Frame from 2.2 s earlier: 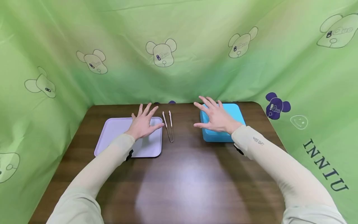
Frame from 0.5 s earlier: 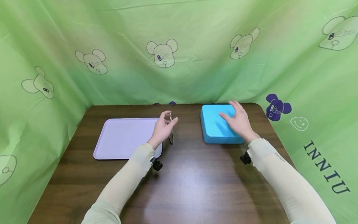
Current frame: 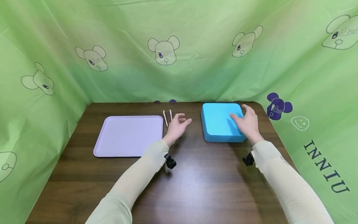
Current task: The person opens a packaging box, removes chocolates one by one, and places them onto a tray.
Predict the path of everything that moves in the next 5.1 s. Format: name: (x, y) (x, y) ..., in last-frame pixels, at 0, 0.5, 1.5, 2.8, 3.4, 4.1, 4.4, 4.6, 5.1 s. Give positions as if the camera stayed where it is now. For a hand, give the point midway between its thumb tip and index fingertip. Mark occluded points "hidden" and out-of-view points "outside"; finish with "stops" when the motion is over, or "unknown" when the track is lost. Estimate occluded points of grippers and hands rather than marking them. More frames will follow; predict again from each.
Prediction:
blue square box of chocolates: (224, 138) (224, 138) (225, 139) (221, 148) (218, 151) (214, 155) (214, 156) (213, 157) (211, 158)
blue square box lid: (223, 119) (223, 119) (224, 120) (219, 128) (217, 131) (214, 133) (213, 135) (212, 135) (210, 137)
left hand: (197, 116) (211, 119) (216, 124) (210, 133) (207, 135) (203, 138) (202, 139) (201, 140) (199, 142)
right hand: (247, 109) (252, 113) (250, 116) (246, 124) (244, 127) (241, 129) (240, 130) (239, 131) (237, 133)

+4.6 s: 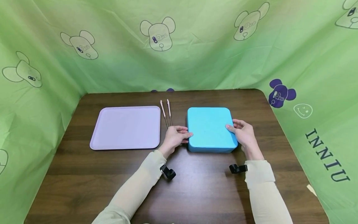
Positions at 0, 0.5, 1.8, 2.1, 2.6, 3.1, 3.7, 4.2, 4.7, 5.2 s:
blue square box of chocolates: (212, 149) (210, 151) (208, 155) (207, 157) (206, 159) stops
blue square box lid: (211, 127) (209, 129) (207, 133) (206, 134) (204, 135) stops
left hand: (200, 132) (198, 134) (195, 138) (194, 139) (192, 140) (192, 141) (190, 137) stops
right hand: (239, 122) (238, 123) (235, 127) (234, 128) (233, 130) (232, 131) (236, 131) stops

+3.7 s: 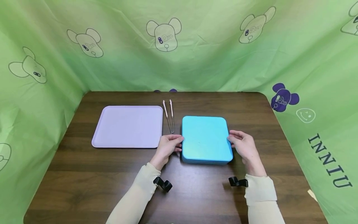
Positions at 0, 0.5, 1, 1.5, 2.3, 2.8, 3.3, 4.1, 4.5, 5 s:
left hand: (192, 138) (193, 139) (193, 139) (192, 138) (191, 142) (192, 144) (192, 142) (189, 144) stops
right hand: (238, 133) (240, 133) (240, 133) (239, 134) (242, 138) (242, 139) stops

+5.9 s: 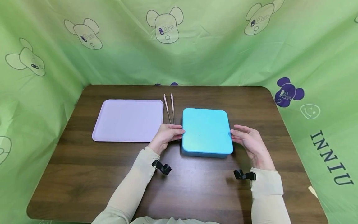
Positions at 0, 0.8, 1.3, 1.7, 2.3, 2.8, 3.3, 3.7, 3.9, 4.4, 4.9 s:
left hand: (193, 130) (194, 129) (194, 130) (195, 130) (195, 130) (195, 128) (194, 125) (195, 125) (194, 125) (193, 125) (193, 123)

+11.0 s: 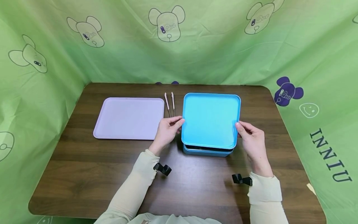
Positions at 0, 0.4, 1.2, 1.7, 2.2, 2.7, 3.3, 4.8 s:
blue square box lid: (211, 120) (210, 120) (217, 119) (223, 121) (223, 123) (224, 122) (224, 122) (268, 131)
left hand: (194, 120) (194, 119) (195, 120) (194, 120) (194, 121) (196, 121) (207, 123) (263, 134)
right hand: (245, 123) (245, 122) (252, 121) (257, 123) stops

